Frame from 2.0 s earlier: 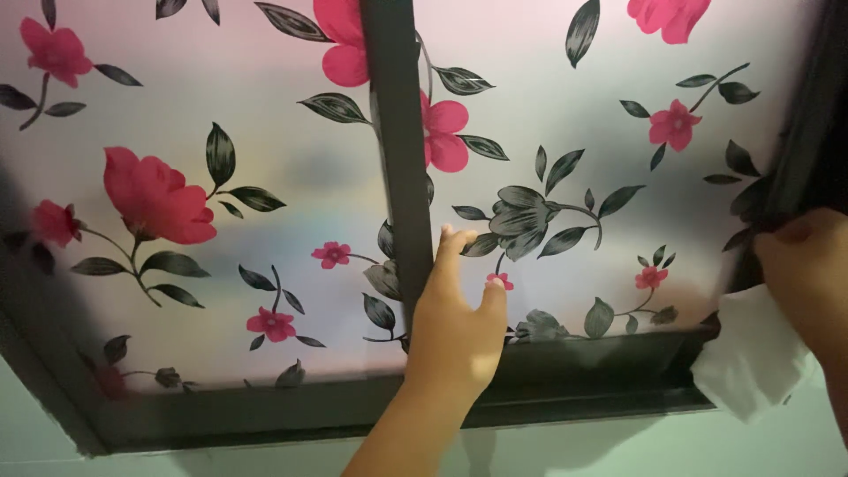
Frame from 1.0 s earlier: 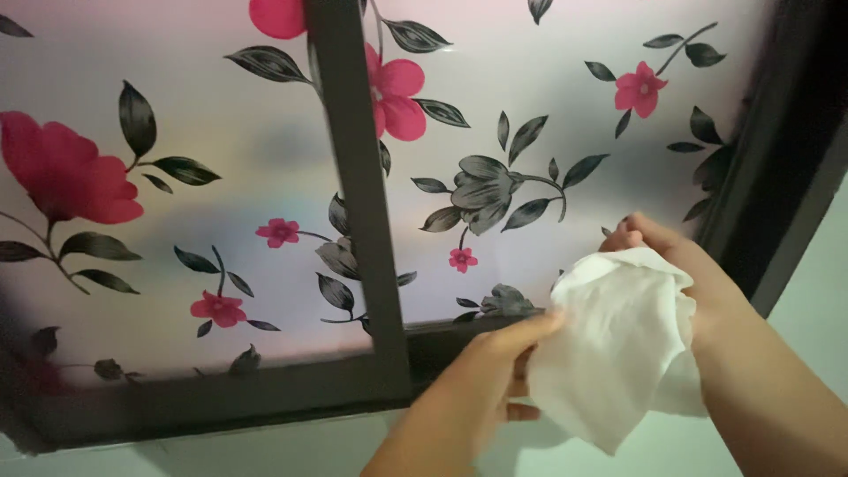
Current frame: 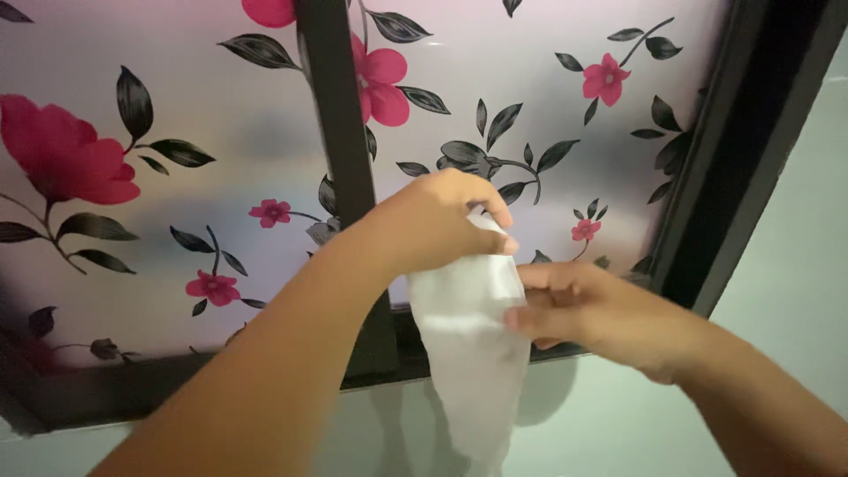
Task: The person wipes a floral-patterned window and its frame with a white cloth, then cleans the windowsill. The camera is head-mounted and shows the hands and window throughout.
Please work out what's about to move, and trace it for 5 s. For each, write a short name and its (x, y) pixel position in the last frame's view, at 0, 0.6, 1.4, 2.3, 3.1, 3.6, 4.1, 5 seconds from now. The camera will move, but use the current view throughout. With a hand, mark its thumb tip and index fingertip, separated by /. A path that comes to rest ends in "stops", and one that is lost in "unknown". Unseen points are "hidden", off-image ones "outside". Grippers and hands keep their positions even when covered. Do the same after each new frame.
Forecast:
white cloth: (470, 338) (563, 353) (564, 293) (555, 228) (576, 210) (640, 240) (637, 239) (736, 220)
left hand: (502, 253)/(498, 232) (414, 242)/(477, 311) (503, 248)/(512, 217) (495, 163)/(510, 101) (523, 143)/(557, 79) (521, 176)/(552, 143) (518, 150)/(559, 165) (642, 258)/(663, 259)
right hand: (516, 329)/(478, 303) (574, 267)/(546, 262) (622, 250)/(585, 231) (656, 182)/(639, 96) (631, 190)/(607, 162) (673, 159)/(666, 137) (692, 151)/(668, 120) (762, 147)/(735, 121)

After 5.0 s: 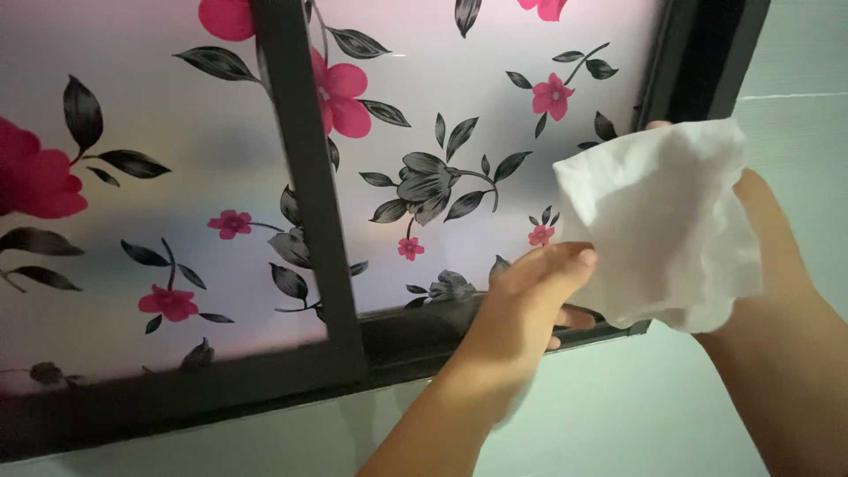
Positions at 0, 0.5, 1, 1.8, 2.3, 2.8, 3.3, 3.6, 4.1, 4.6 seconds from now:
white cloth: (660, 225) (659, 229) (650, 232) (538, 330) (547, 274) (553, 262) (532, 271) (522, 270) (449, 291) (413, 164)
left hand: (582, 262)/(603, 263) (593, 263)/(581, 261) (585, 269)/(572, 274) (537, 289)/(552, 238) (473, 250)/(482, 239) (489, 266)/(496, 253) (447, 269)/(475, 246) (424, 245)/(467, 262) (400, 268)/(395, 215) (288, 128)/(240, 27)
right hand: (677, 160)/(656, 138) (700, 161)/(680, 143) (683, 176)/(669, 161) (594, 328)/(547, 274) (581, 229)/(565, 237) (591, 220)/(581, 229) (609, 265)/(582, 256) (612, 231)/(571, 255) (473, 285)/(450, 287) outside

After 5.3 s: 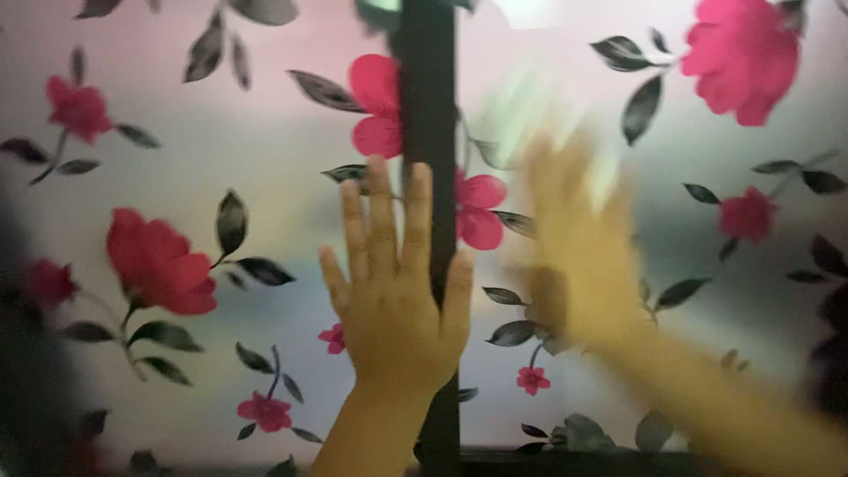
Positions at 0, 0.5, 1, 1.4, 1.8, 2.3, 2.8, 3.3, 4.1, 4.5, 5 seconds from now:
white cloth: (543, 126) (643, 42) (664, 100) (583, 400) outside outside (805, 437) (542, 426) (502, 193) (557, 245) (565, 435)
left hand: (470, 256)/(421, 173) (468, 258)/(415, 176) (455, 252)/(399, 178) (451, 265)/(393, 186) (448, 269)/(405, 183) (443, 269)/(395, 184) (452, 269)/(405, 191) (467, 327)/(423, 259) (462, 351)/(419, 286) stops
right hand: (521, 245)/(533, 165) (589, 151)/(652, 47) (626, 252)/(660, 158) outside/(597, 402) (766, 194)/outside (757, 243)/outside outside/(783, 450) outside/(543, 442) (489, 288)/(489, 215) (544, 345)/(559, 267) outside/(576, 435)

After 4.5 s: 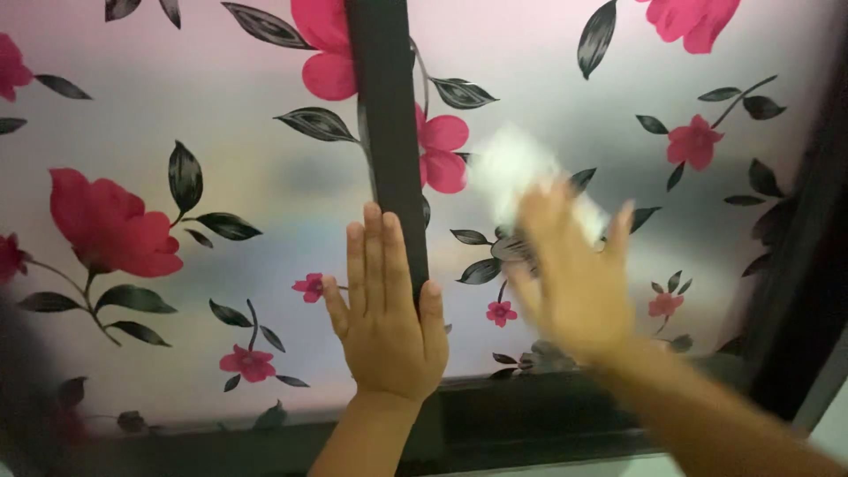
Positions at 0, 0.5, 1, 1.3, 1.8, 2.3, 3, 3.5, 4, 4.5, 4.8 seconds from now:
white cloth: (523, 179) (533, 357) (631, 199) (624, 295) (628, 371) (802, 187) (802, 206) (572, 57) (846, 91) (464, 206) (829, 134)
right hand: (512, 275)/(526, 200) (536, 418)/(543, 356) (585, 303)/(619, 230) (616, 373)/(630, 316) (607, 444)/(629, 375) (688, 279)/(764, 211) (704, 270)/(763, 207) (521, 160)/(547, 79) (720, 159)/(792, 109) (458, 297)/(459, 220) (697, 198)/(781, 147)

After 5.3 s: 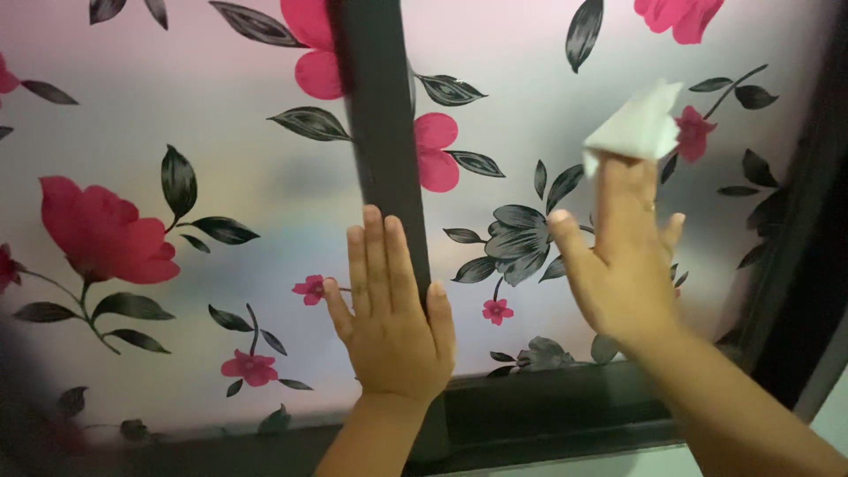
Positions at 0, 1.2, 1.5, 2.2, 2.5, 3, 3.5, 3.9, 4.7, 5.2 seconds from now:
white cloth: (636, 130) (531, 165) (514, 169) (518, 171) (566, 157) (438, 78) (784, 96) (437, 164) (460, 106) outside
right hand: (558, 217)/(606, 138) (490, 259)/(511, 183) (476, 264)/(494, 194) (487, 263)/(506, 189) (520, 247)/(548, 174) (431, 196)/(441, 100) (731, 116)/(774, 99) (440, 254)/(443, 177) (462, 201)/(478, 122) (672, 47)/outside

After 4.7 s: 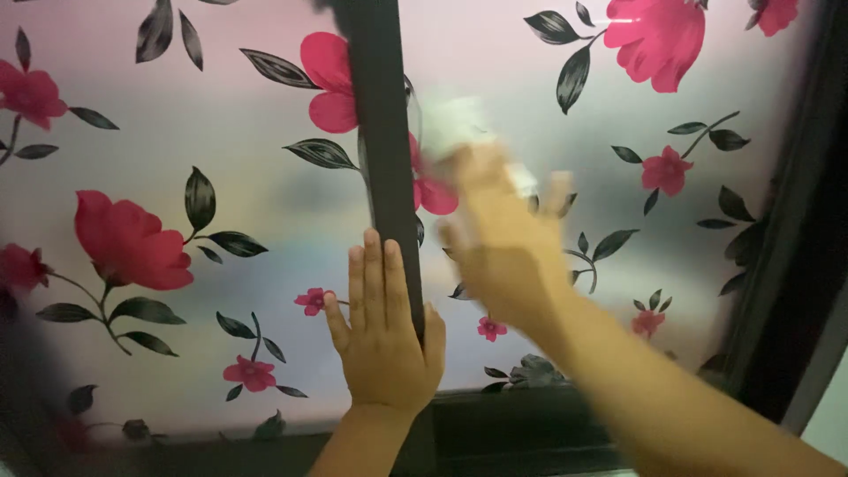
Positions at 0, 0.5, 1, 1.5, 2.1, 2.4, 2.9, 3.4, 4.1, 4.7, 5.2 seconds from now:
white cloth: (464, 136) (681, 20) (487, 59) (799, 102) (463, 206) (766, 211) (445, 270) (751, 271) (667, 310) (482, 375) (697, 370)
right hand: (463, 220)/(479, 151) (651, 91)/(691, 15) (486, 147)/(507, 81) (720, 146)/(778, 112) (500, 277)/(494, 219) (687, 258)/(740, 217) (450, 344)/(440, 278) (660, 291)/(707, 263) (603, 380)/(633, 330) (483, 451)/(490, 385) (644, 415)/(685, 363)

